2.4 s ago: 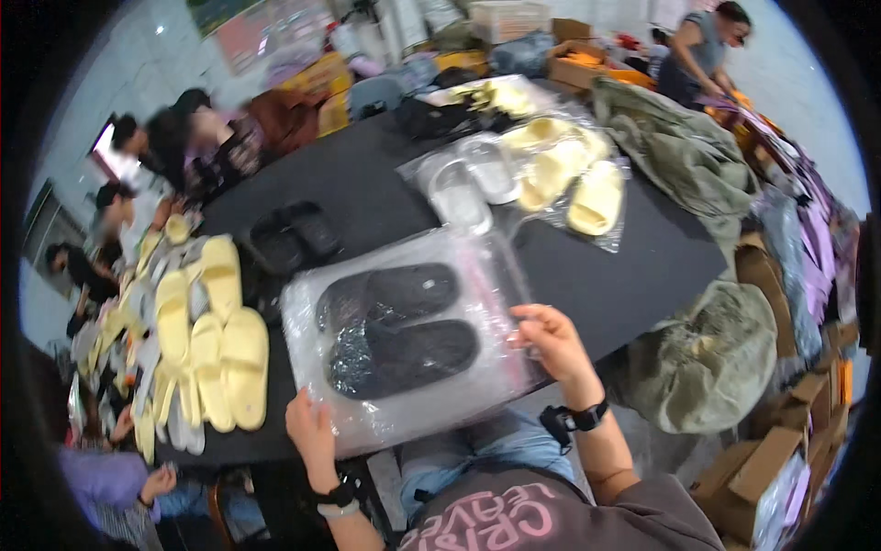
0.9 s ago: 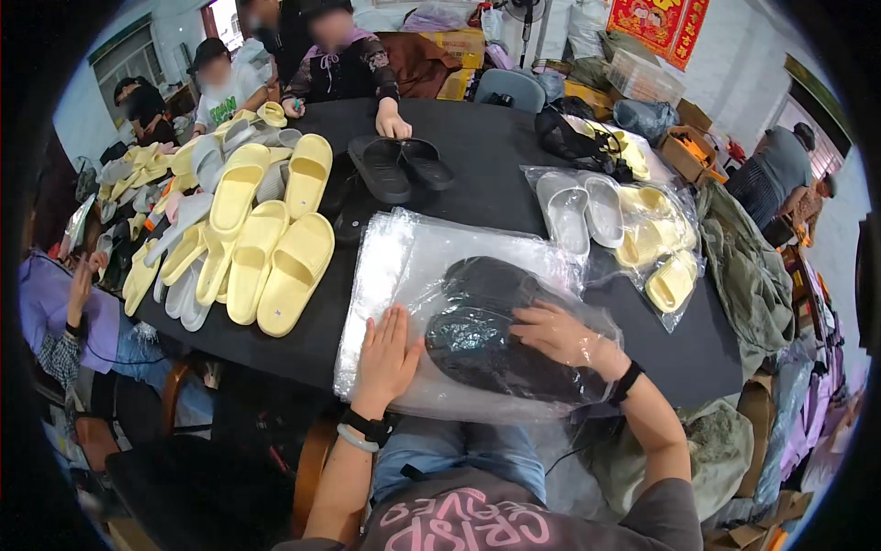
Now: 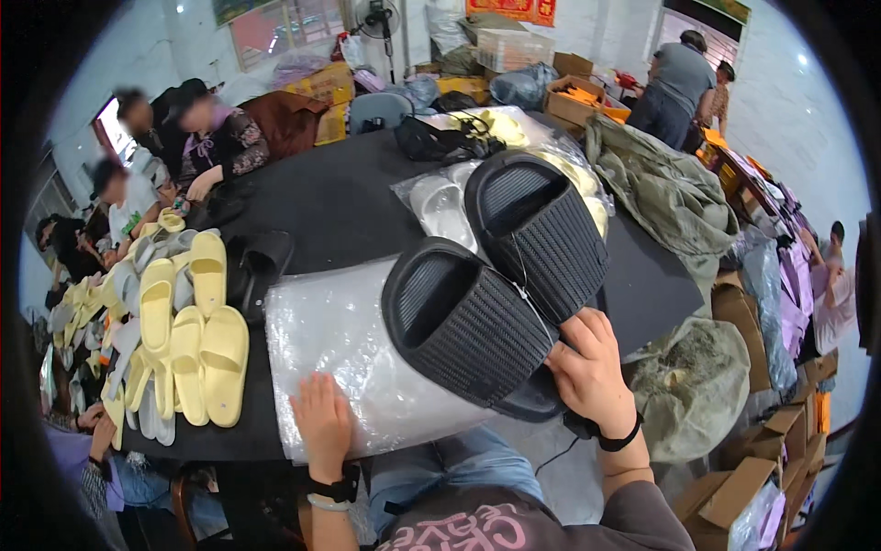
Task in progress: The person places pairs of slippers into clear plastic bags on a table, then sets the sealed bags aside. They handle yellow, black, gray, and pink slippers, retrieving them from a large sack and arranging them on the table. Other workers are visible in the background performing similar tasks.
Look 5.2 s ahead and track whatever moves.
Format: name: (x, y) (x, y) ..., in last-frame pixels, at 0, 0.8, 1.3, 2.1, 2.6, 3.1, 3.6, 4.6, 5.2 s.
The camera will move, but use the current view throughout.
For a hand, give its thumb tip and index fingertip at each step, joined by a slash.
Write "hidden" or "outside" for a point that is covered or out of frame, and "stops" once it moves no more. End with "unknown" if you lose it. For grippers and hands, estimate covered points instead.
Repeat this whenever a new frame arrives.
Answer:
pair of black slippers: (498, 282) (278, 298) (256, 273) stops
clear plastic bag: (435, 207) (435, 207) (435, 207) (435, 207) (435, 207) (435, 207) (435, 207) (435, 207) (456, 213)
left hand: (344, 403)/(322, 377) (378, 405)/(332, 379) (382, 406)/(336, 377) (375, 409)/(326, 379) (355, 409)/(313, 378) (336, 402)/(302, 380) unknown
right hand: (542, 366)/(543, 347) (259, 285)/(258, 281) (272, 310)/(252, 294) (487, 367)/(485, 330) (481, 413)/(482, 367) (490, 388)/(506, 381) (469, 417)/(470, 410) (443, 370)/(431, 327) (478, 193)/(478, 187)

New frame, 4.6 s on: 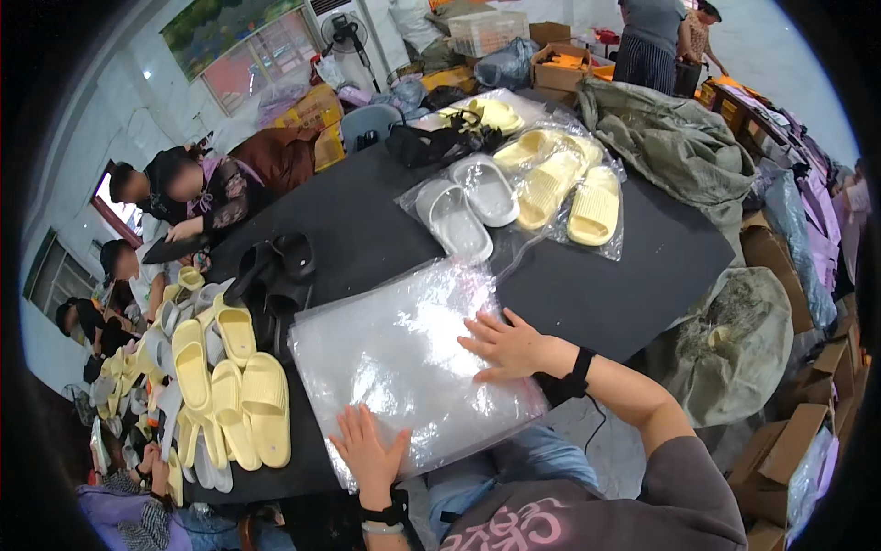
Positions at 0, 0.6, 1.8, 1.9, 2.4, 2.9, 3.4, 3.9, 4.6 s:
pair of gray slippers: (468, 205) (469, 205) (392, 390) (389, 395) (413, 378) (421, 376) (414, 379) (414, 375) (516, 334)
clear plastic bag: (465, 212) (467, 213) (405, 383) (402, 386) (418, 376) (425, 374) (420, 377) (426, 372) (420, 368)
left hand: (407, 433)/(358, 408) (412, 428)/(364, 404) (417, 435)/(390, 409) (415, 436)/(387, 410) (360, 446)/(329, 422) (354, 441)/(332, 421) (347, 444)/(331, 425) (373, 416)/(361, 395) (390, 417)/(358, 400)
right hand: (480, 377)/(461, 336) (483, 189)/(482, 182) (490, 316)/(456, 324) (500, 361)/(464, 354) (506, 346)/(502, 322) (512, 365)/(515, 356) (519, 347)/(503, 365) (434, 389)/(417, 381) (541, 342)/(517, 337)

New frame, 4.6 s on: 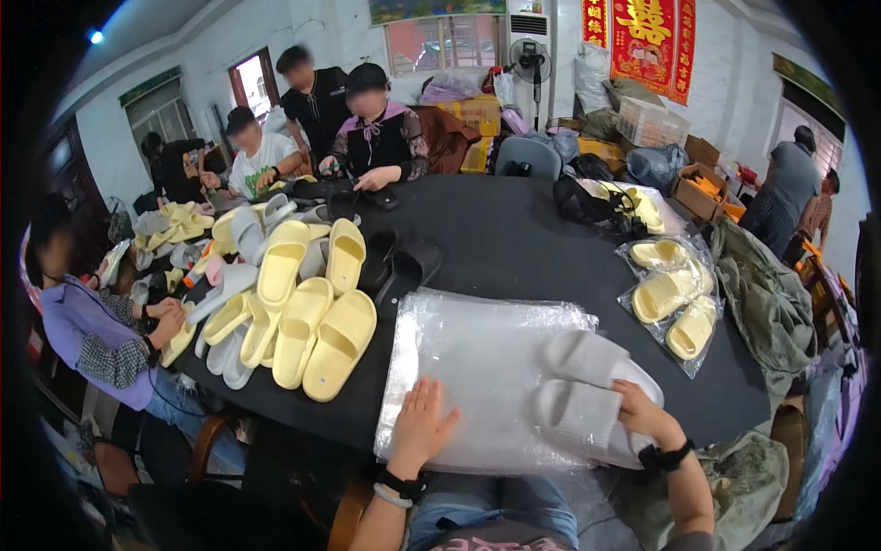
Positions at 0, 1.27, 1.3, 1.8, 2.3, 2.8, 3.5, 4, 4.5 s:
pair of gray slippers: (597, 397) (565, 396) (565, 396) (499, 387) (498, 385) (430, 313) (381, 219) stops
left hand: (457, 413)/(434, 383) (460, 417)/(445, 384) (459, 417)/(445, 384) (416, 399)/(412, 380) (500, 404)/(503, 383) (428, 303)/(424, 296) (396, 285)/(386, 249) (397, 388)/(390, 370) (429, 425)/(426, 390)
right hand: (613, 413)/(597, 400) (572, 398)/(572, 393) (575, 397)/(574, 393) (503, 424)/(496, 398) (560, 442)/(571, 412) (550, 451)/(560, 421) (554, 449)/(563, 421) (594, 410)/(604, 390) (660, 362)/(680, 335)

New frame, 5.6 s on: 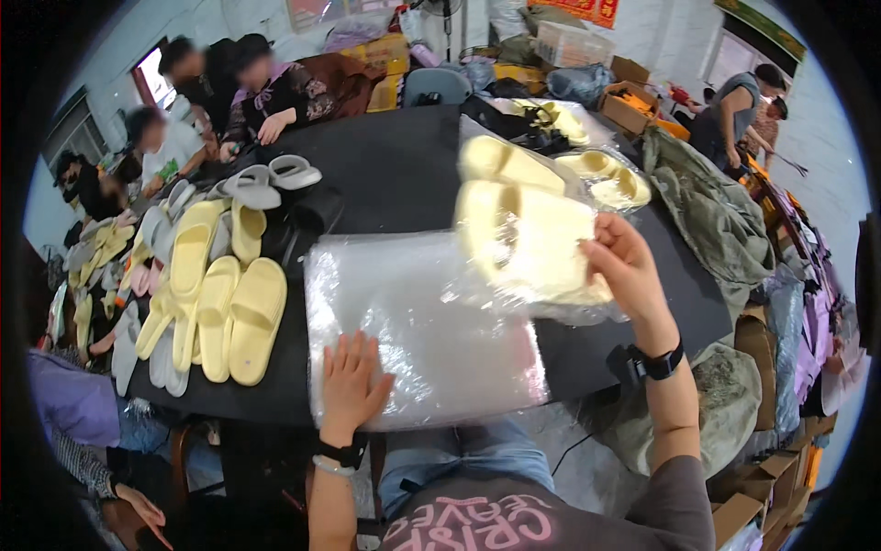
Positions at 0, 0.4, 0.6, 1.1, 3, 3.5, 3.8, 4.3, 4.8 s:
pair of yellow slippers: (530, 220) (405, 304) (408, 306) (413, 312) (395, 320) (389, 318) (405, 316) (526, 300) (512, 320)
clear plastic bag: (534, 234) (419, 308) (426, 316) (431, 324) (411, 326) (405, 327) (413, 329) (419, 327) (411, 330)
left hand: (389, 377)/(373, 342) (395, 376)/(381, 342) (390, 376)/(380, 344) (322, 393)/(319, 374) unknown
right hand: (582, 243)/(580, 225) (476, 329)/(488, 285) (510, 342)/(520, 328) (516, 360)/(515, 361) (514, 261)/(501, 244) (415, 348)/(399, 340) (421, 332)/(411, 324) (547, 318)/(542, 315) (545, 355)/(537, 336)

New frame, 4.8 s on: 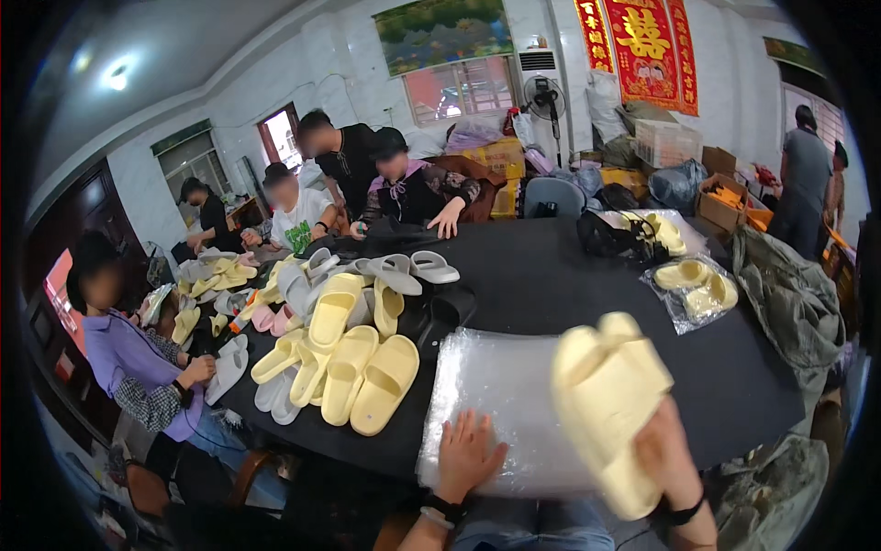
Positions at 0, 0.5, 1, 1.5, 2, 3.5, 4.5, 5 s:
pair of yellow slippers: (613, 406) (546, 423) (597, 420) (592, 419) (595, 418) (473, 346) (442, 303) (442, 303)
left hand: (502, 444)/(485, 418) (496, 448)/(480, 417) (482, 447)/(466, 416) (484, 386)/(474, 358) (435, 412)/(419, 384) (490, 455)/(480, 427) (477, 460)/(469, 433) (462, 459)/(455, 431)
right hand: (634, 436)/(629, 420) (543, 434)/(543, 422) (594, 426)/(596, 412) (590, 426)/(590, 409) (594, 421)/(596, 406) (471, 340)/(460, 328) (615, 433)/(616, 394) (653, 338)/(652, 328)

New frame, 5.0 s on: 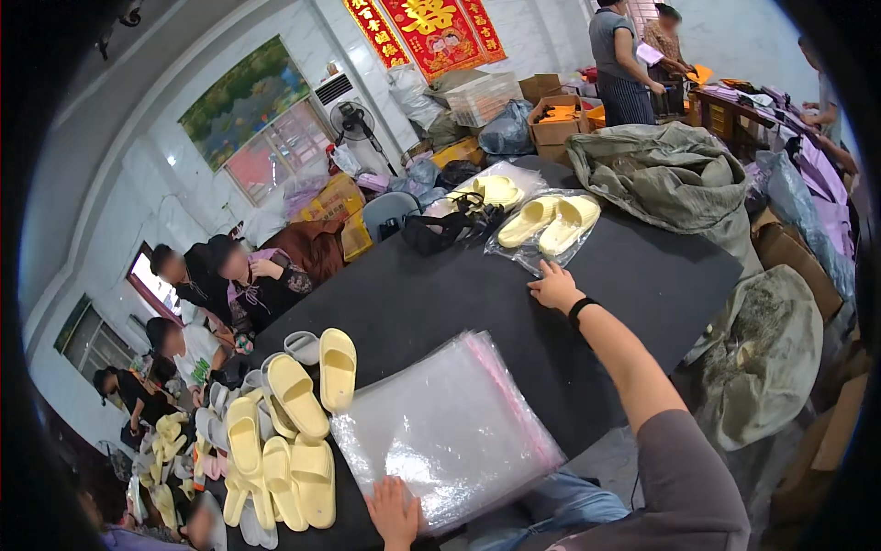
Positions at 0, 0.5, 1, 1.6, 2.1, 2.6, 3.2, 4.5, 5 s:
pair of yellow slippers: (549, 223) (560, 248) (622, 306) (581, 314) (417, 436) (411, 442) (409, 449) (433, 446) (554, 352)
clear plastic bag: (542, 233) (556, 259) (632, 319) (580, 317) (433, 439) (434, 441) (430, 447) (439, 449) (429, 448)
left hand: (417, 501)/(397, 481) (419, 500)/(398, 479) (418, 501)/(397, 479) (423, 495)/(403, 476) (429, 493)/(408, 474) (403, 495)/(378, 483) (407, 507)/(402, 489) (411, 473)/(387, 460) (437, 477)/(401, 458)
right hand: (534, 294)/(529, 285) (595, 313)/(595, 309) (700, 326)/(698, 333) (604, 244)/(580, 235) (472, 364)/(461, 373) (504, 416)/(485, 408) (449, 449)/(439, 447) (476, 435)/(468, 434) (593, 341)/(580, 340)

